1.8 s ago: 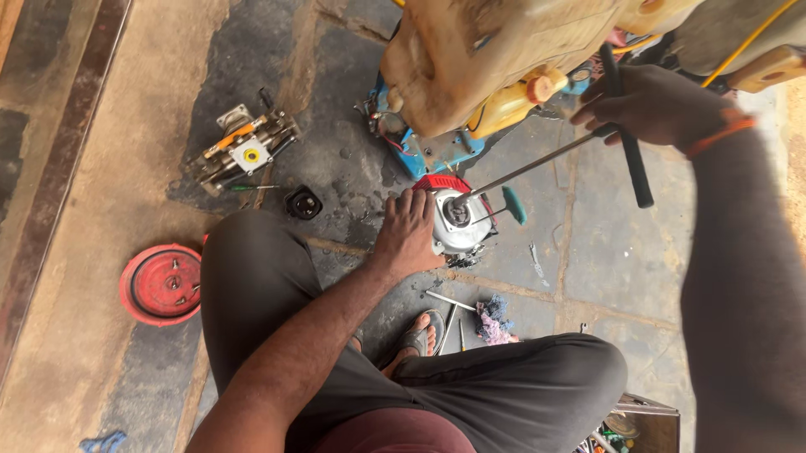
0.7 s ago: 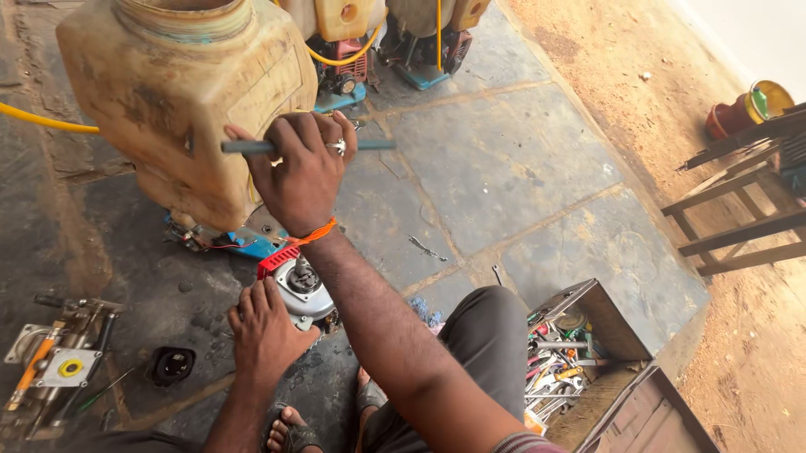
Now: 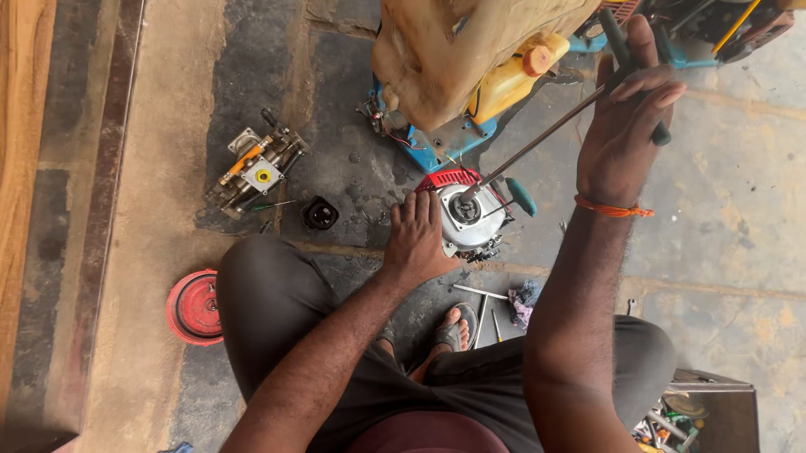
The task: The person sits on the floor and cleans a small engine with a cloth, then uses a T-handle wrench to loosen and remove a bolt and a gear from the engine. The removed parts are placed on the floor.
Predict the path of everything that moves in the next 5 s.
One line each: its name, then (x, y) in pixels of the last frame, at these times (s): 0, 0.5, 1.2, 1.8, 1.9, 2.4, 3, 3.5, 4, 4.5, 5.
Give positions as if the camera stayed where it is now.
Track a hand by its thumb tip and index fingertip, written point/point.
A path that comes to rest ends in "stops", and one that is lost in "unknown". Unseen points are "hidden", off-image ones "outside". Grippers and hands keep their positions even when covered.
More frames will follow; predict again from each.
long T-handle socket wrench: (560, 123) (554, 129) (558, 141) (561, 136) (560, 134) (532, 147) (551, 151) (548, 127) (536, 145) (546, 131) (524, 152)
right hand: (683, 94)/(619, 102) (726, 78)/(631, 101) (643, 68)/(628, 77) (589, 69)/(619, 54) (555, 85)/(601, 47) (522, 26)/(559, 62) (620, 81)/(622, 63) (679, 86)/(619, 59) (580, 57)/(556, 43) (566, 59)/(555, 32) (574, 60)/(595, 45)

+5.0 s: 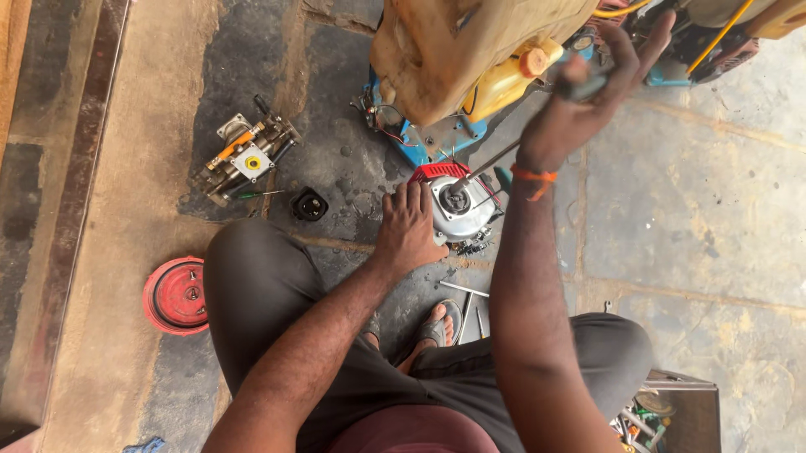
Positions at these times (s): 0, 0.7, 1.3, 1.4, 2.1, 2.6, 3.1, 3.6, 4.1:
long T-handle socket wrench: (523, 141) (539, 121) (531, 105) (521, 101) (532, 109) (553, 109) (526, 113) (523, 116) (534, 100)
right hand: (576, 48)/(596, 35) (611, 43)/(601, 61) (564, 57)/(564, 44) (553, 42)/(556, 39) (597, 58)/(595, 17) (650, 55)/(634, 66) (561, 30)/(545, 30) (536, 35)/(526, 19) (625, 53)/(613, 25)

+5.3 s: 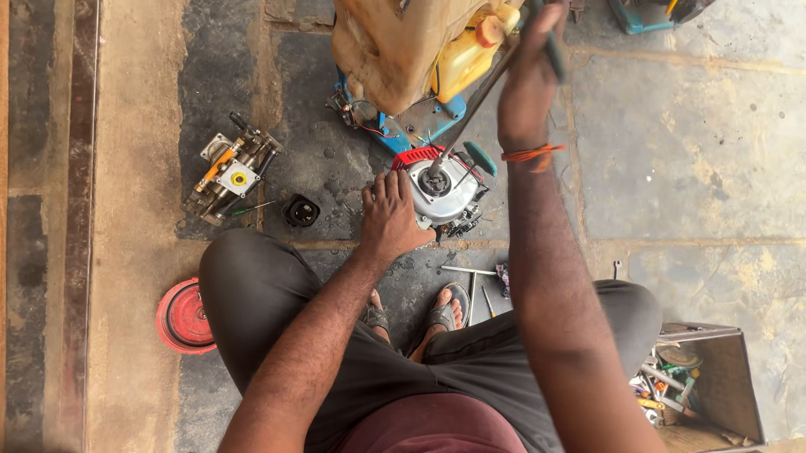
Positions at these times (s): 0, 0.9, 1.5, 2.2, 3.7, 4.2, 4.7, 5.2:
long T-handle socket wrench: (494, 78) (471, 94) (457, 104) (499, 84) (499, 97) (500, 94) stops

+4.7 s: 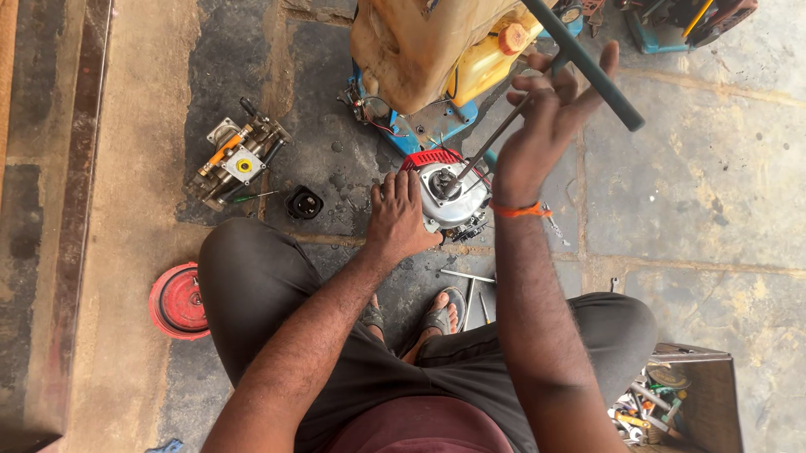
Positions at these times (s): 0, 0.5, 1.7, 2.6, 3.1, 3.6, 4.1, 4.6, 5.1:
long T-handle socket wrench: (523, 106) (520, 101) (520, 129) (517, 114) (530, 115) (758, 217) hidden hidden hidden
small engine with red cover: (446, 194) (446, 194) (446, 194) (446, 194) (446, 194) (439, 190) (426, 195) (423, 191) (422, 190)
small round metal coupling gear: (445, 186) (445, 186) (445, 186) (445, 186) (445, 186) (445, 186) (445, 186) (445, 186) (414, 192)
left hand: (436, 235)/(408, 172) (435, 237)/(409, 173) (435, 235)/(411, 172) (437, 237)/(410, 172) (437, 236)/(411, 172) (431, 235)/(401, 173) (438, 244)/(389, 202) (449, 231)/(388, 199) (456, 227)/(388, 196)
right hand: (571, 83)/(589, 63) (569, 73)/(582, 48) (610, 52)/(545, 44) (573, 55)/(545, 48) (568, 49)/(555, 42) outside (567, 300)/(566, 310) (672, 279)/(675, 279) (430, 199)/(445, 185)

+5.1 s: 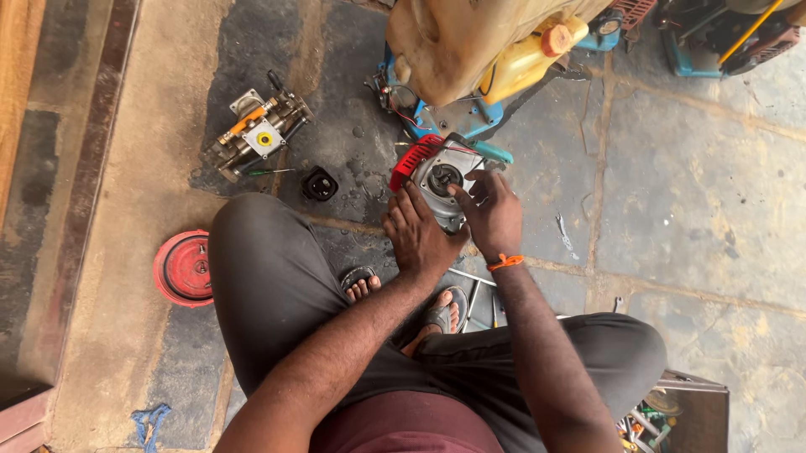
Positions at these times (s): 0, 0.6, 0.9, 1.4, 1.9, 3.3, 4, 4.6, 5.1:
small round metal coupling gear: (445, 180) (444, 176) (443, 176) (445, 178) (445, 178) (444, 176) (440, 178) (435, 176) (517, 241)
left hand: (471, 223)/(406, 182) (475, 222)/(408, 183) (476, 224)/(409, 184) (471, 224)/(410, 182) (473, 221)/(409, 181) (467, 224)/(408, 175) (468, 221)/(412, 173) (453, 219)/(409, 174) (467, 221)/(410, 174)
right hand: (450, 190)/(468, 177) (456, 186)/(460, 173) (459, 186)/(458, 173) (438, 189)/(464, 167) (446, 192)/(472, 173) (448, 184)/(456, 176) (463, 180)/(458, 178) (437, 183)/(440, 178) (515, 233)/(511, 235)

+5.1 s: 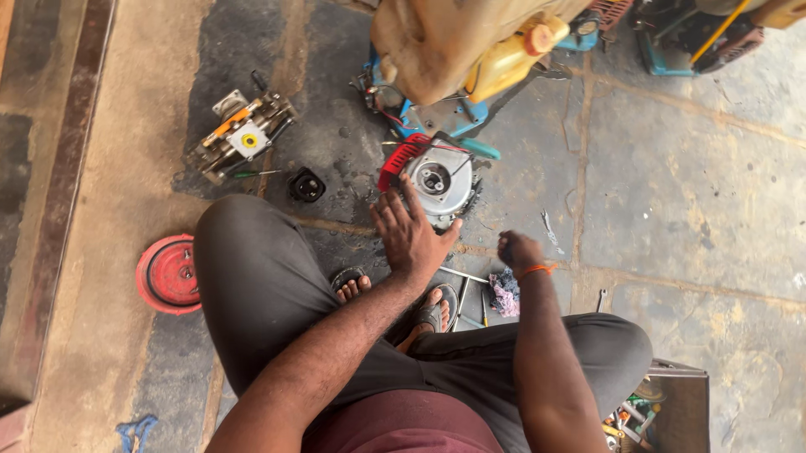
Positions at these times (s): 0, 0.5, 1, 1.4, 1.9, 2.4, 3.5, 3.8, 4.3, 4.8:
small engine with red cover: (431, 179) (432, 184) (432, 181) (426, 178) (428, 185) (429, 180) (365, 239) (346, 283) (347, 266) (335, 188)
small teal T-handle key: (476, 150) (476, 150) (476, 150) (475, 143) (552, 157) (490, 286) (490, 286) (490, 286) (490, 286) hidden
small round metal coupling gear: (506, 242) (523, 252) stops
left hand: (458, 224)/(400, 179) (454, 229)/(399, 179) (454, 225)/(399, 178) (451, 225)/(390, 178) (448, 226)/(394, 180) (447, 222)/(393, 177) (311, 213)/(351, 247) (344, 250)/(342, 272) (343, 245)/(311, 254) (344, 192)/(290, 179)
right hand: (504, 233)/(500, 235) (551, 239)/(546, 248) (515, 204)/(519, 200) (452, 157)/(447, 149) (526, 168)/(525, 170) (491, 206)/(481, 215) (368, 290)/(383, 252) (335, 320)/(333, 301) (332, 316)/(339, 290) (410, 239)/(429, 228)

